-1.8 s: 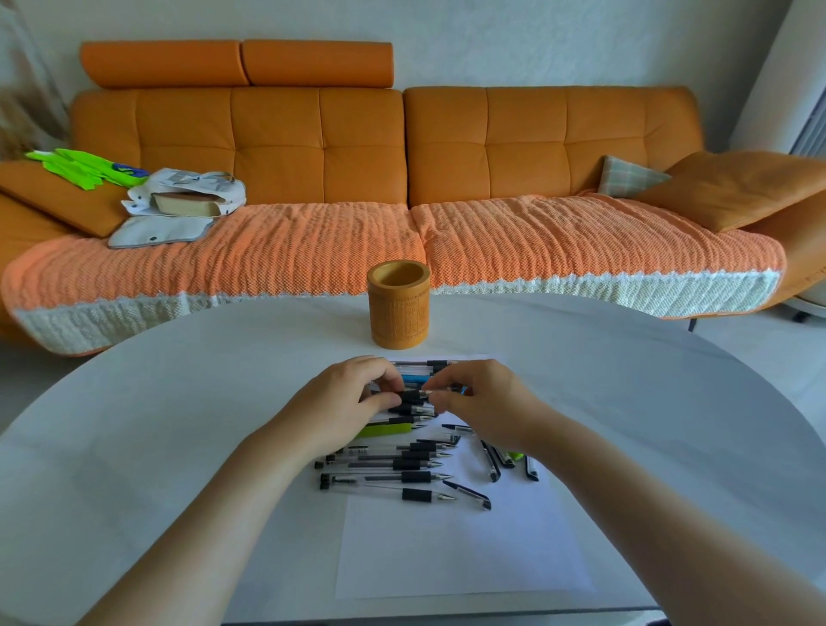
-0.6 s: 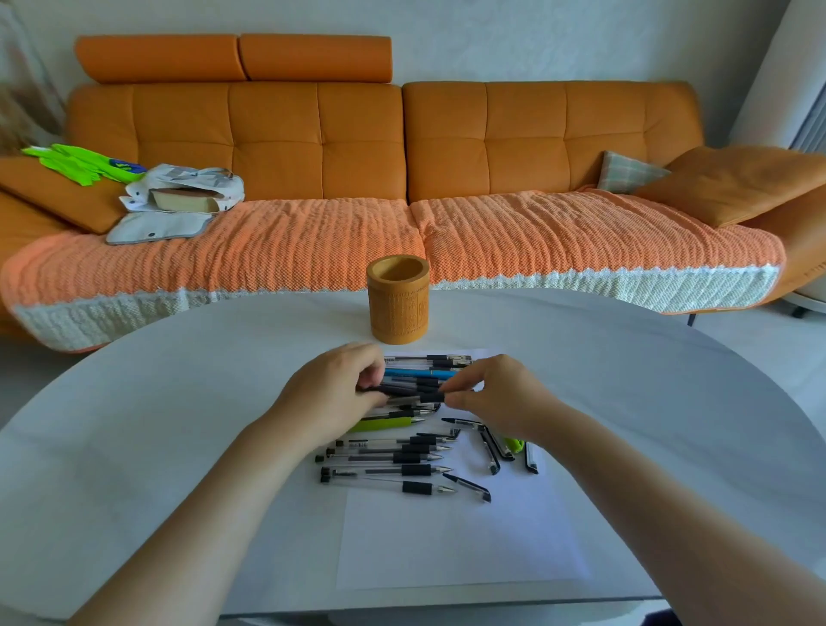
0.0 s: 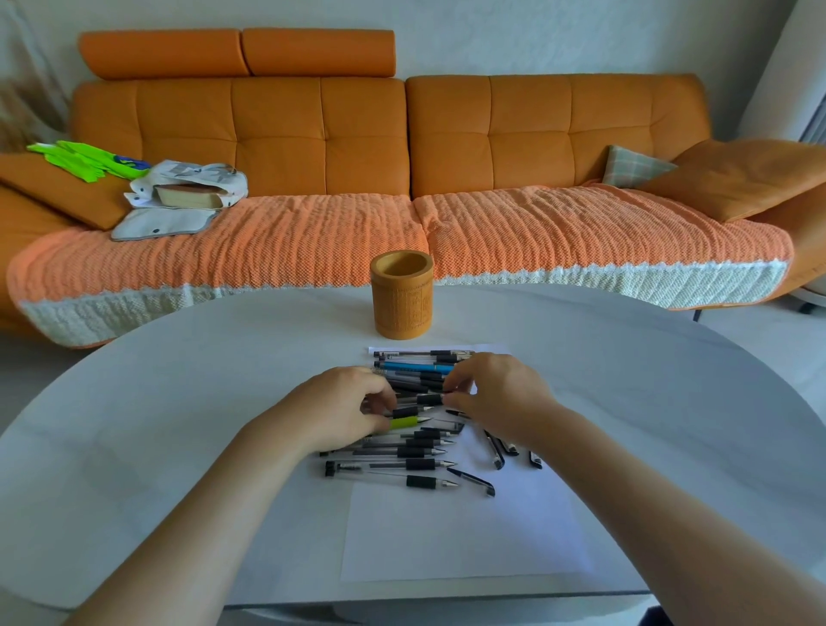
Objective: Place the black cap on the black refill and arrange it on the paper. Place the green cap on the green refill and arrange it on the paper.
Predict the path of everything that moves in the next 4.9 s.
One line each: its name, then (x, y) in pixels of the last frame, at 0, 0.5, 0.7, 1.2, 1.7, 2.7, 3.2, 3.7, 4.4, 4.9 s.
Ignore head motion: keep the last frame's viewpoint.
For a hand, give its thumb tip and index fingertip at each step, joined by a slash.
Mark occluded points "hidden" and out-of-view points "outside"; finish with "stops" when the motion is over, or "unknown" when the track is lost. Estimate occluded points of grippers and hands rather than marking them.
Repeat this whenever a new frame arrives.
clear pen with black grip: (400, 412) (403, 416) (403, 418) (408, 386) (408, 386) (412, 385) (411, 405) (404, 391) (407, 413) (410, 418)
clear pen cap with black clip: (443, 400) (449, 403) (451, 404) (458, 408) stops
clear pen cap with black clip: (458, 414) (458, 412) (461, 414) (462, 375) (455, 377) (443, 385) (437, 407) (433, 391) (438, 413) (447, 419)
left hand: (394, 419)/(398, 407) (396, 419)/(402, 409) (396, 421)/(406, 409) (403, 387)/(413, 384) (405, 386)/(414, 383) (414, 386)/(429, 375) (412, 413)/(416, 396) (404, 396)/(413, 377) (396, 413)/(401, 411) (399, 426)/(403, 414)
right hand: (445, 391)/(444, 386) (459, 413)/(465, 406) (464, 421)/(468, 413) (464, 372)/(458, 375) (452, 373)/(447, 376) (441, 382)/(436, 394) (432, 404)/(429, 401) (433, 386)/(429, 387) (430, 407)/(437, 401) (476, 393)/(467, 395)

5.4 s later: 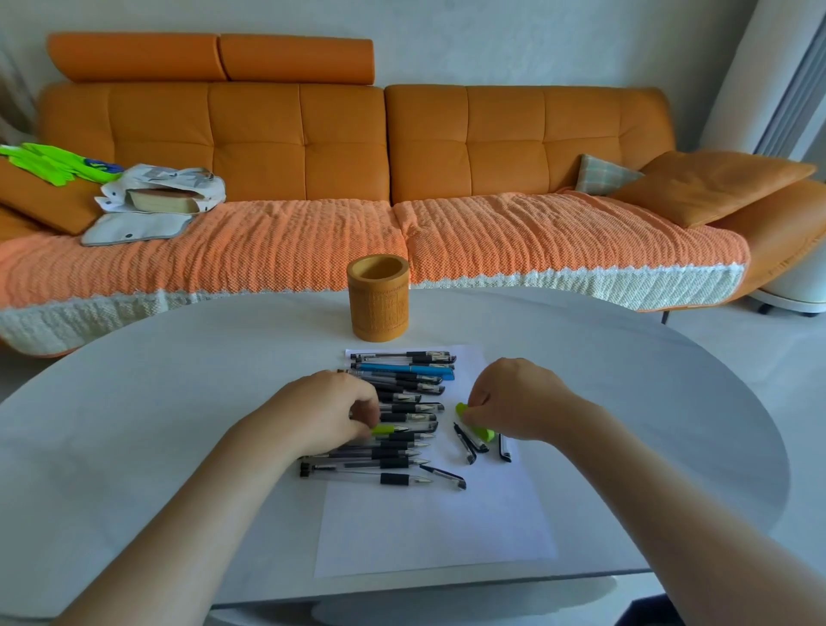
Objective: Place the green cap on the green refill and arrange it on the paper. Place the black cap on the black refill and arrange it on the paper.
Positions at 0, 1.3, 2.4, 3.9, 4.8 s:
lime green pen: (382, 428) (365, 398) (374, 395) (374, 425) (374, 425)
lime green pen cap: (475, 422) (417, 393) (395, 396) (398, 423) (398, 423)
clear pen with black grip: (374, 435) (374, 435) (374, 435) (390, 439) (382, 398)
clear pen cap with black clip: (475, 440) hidden hidden (473, 433) (430, 393)
left hand: (372, 430)/(377, 421) (368, 399)/(378, 391) (388, 395)/(395, 391) (377, 439)/(378, 430) (364, 394)/(380, 393)
right hand: (463, 408)/(473, 412) (414, 385)/(405, 383) (411, 388)/(398, 396) (469, 419)/(470, 422) (433, 387)/(424, 386)

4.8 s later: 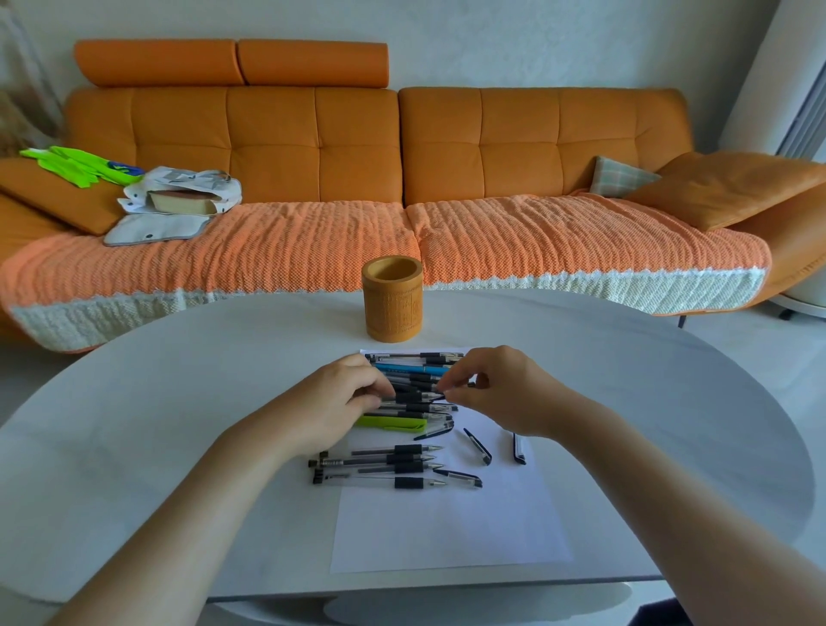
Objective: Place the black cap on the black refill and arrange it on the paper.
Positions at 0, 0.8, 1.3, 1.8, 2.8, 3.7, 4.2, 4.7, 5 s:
clear pen with black grip: (398, 398) (409, 393) (409, 405) (392, 428) hidden (390, 433) stops
clear pen with black grip: (387, 450) (387, 450) (387, 450) (387, 450) (406, 449) (394, 409) (402, 404) (401, 413) (396, 437)
clear pen cap with black clip: (445, 394) (435, 390) (431, 405) (425, 432) hidden (422, 435) stops
clear pen cap with black clip: (434, 431) (434, 431) (434, 431) (438, 424) (447, 410) (440, 400) (430, 402) (424, 414) (422, 438)
left hand: (380, 393)/(395, 393) (401, 393)/(414, 384) (401, 406)/(415, 395) (383, 428)/(391, 418) (406, 446)/(407, 436) (389, 415)/(402, 403) (399, 405)/(408, 406) (401, 423)/(405, 417) (399, 439)/(403, 429)
right hand: (448, 387)/(439, 387) (436, 388)/(425, 389) (427, 397)/(422, 404) (440, 421)/(426, 422) (446, 410)/(430, 402) (434, 398)/(423, 395) (425, 399)/(419, 406) (420, 411)/(424, 432) (416, 438)/(415, 427)

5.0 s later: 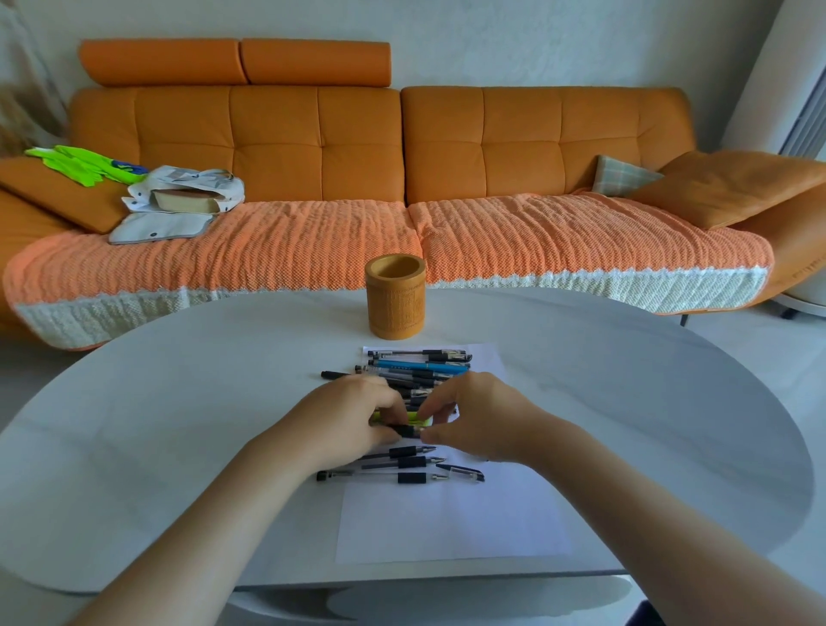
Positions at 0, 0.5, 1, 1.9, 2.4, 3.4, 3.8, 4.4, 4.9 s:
clear pen with black grip: (381, 454) (381, 454) (405, 458) (398, 405) (405, 403) (403, 448) hidden hidden hidden
clear pen with black grip: (382, 465) (382, 465) (382, 465) (382, 465) (382, 465) (382, 465) (410, 468) (399, 459) (385, 444)
clear pen cap with black clip: (485, 445) (485, 445) (468, 431) (444, 397) (434, 402) (426, 448) hidden hidden hidden
clear pen cap with black clip: (461, 471) (461, 471) (461, 471) (461, 471) (461, 471) (461, 471) (454, 471) (447, 438) (442, 422)
left hand: (402, 433)/(406, 423) (396, 438)/(400, 425) (405, 460)/(404, 441) (397, 403)/(400, 401) (399, 400)/(405, 403) (395, 454)/(395, 436) (414, 479)/(402, 459) (397, 457)/(395, 454) (385, 438)/(385, 437)
right hand: (419, 432)/(418, 422) (470, 408)/(474, 407) (485, 428)/(489, 439) (441, 392)/(430, 391) (429, 396)/(418, 395) (436, 447)/(427, 429) (458, 475)/(454, 456) (460, 439)/(456, 440) (443, 422)/(437, 423)

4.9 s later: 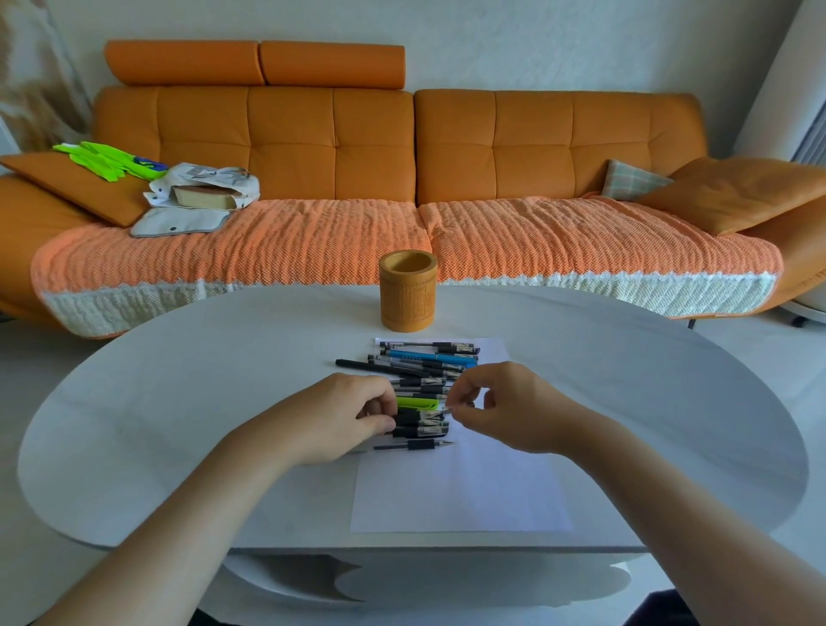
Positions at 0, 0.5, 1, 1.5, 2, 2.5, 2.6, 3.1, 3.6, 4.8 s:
clear pen with black grip: (401, 417) (403, 411) (407, 421) (411, 417) (433, 424) stops
clear pen with black grip: (398, 445) (398, 445) (398, 445) (398, 445) (438, 448) (428, 445) (429, 441) (410, 400) (400, 396) (417, 377)
clear pen cap with black clip: (450, 408) (440, 408) (433, 423) (440, 417) stops
clear pen cap with black clip: hidden hidden hidden hidden (523, 429) (489, 399) (479, 383) (457, 390) (457, 388) (441, 378)
left hand: (398, 419)/(398, 418) (400, 409)/(411, 410) (407, 422)/(419, 413) (408, 415)/(418, 403) (418, 436)/(417, 434) (411, 442)/(415, 430) (412, 433)/(416, 426) (399, 404)/(403, 400) (390, 398)/(396, 394) (411, 377)/(423, 364)
right hand: (452, 406)/(447, 407) (436, 411)/(430, 403) (432, 420)/(433, 432) (461, 392)/(452, 393) (512, 403)/(520, 396) (492, 398)/(485, 407) (489, 381)/(478, 392) (454, 389)/(442, 385) (450, 391)/(440, 385) (439, 378)/(435, 383)

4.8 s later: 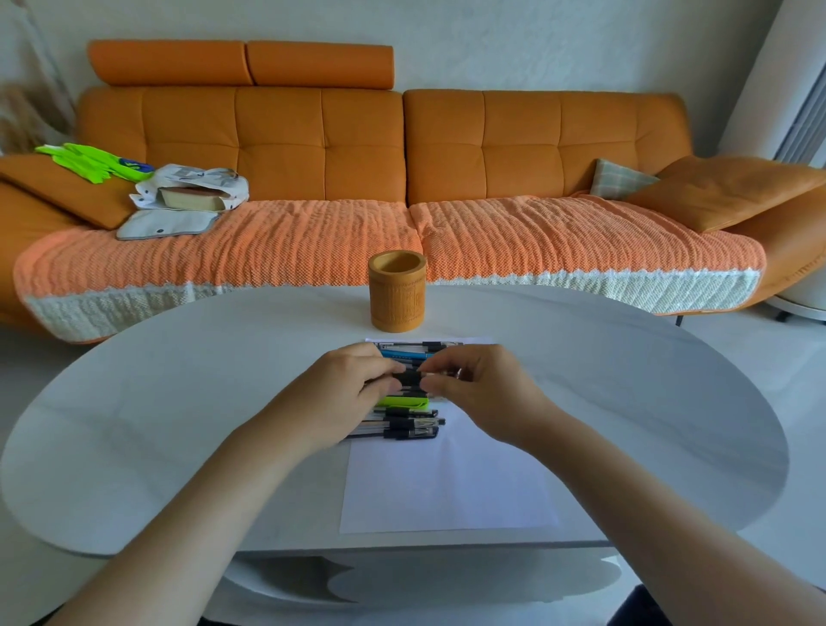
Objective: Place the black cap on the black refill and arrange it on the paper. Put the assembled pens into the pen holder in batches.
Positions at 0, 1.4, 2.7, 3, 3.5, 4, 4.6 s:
clear pen with black grip: (405, 377) (388, 440) (388, 440) (388, 440) hidden hidden hidden
clear pen cap with black clip: (430, 378) (436, 446) (436, 446) (436, 446) hidden hidden hidden
bunch of clear black-capped pens: (419, 346) (419, 340) (391, 306) (389, 253) (380, 212) (361, 216) (372, 231)
left hand: (399, 377)/(412, 364) (397, 334)/(400, 311) (379, 306)/(382, 282) (370, 241)/(360, 207) (365, 205)/(338, 170) (361, 203)/(343, 217) (362, 237)/(356, 252)
right hand: (427, 378)/(424, 383) (449, 329)/(444, 332) (417, 323)/(413, 324) (394, 281)/(391, 278) (366, 234)/(367, 228) (373, 235)/(371, 226) (374, 236)/(392, 185)

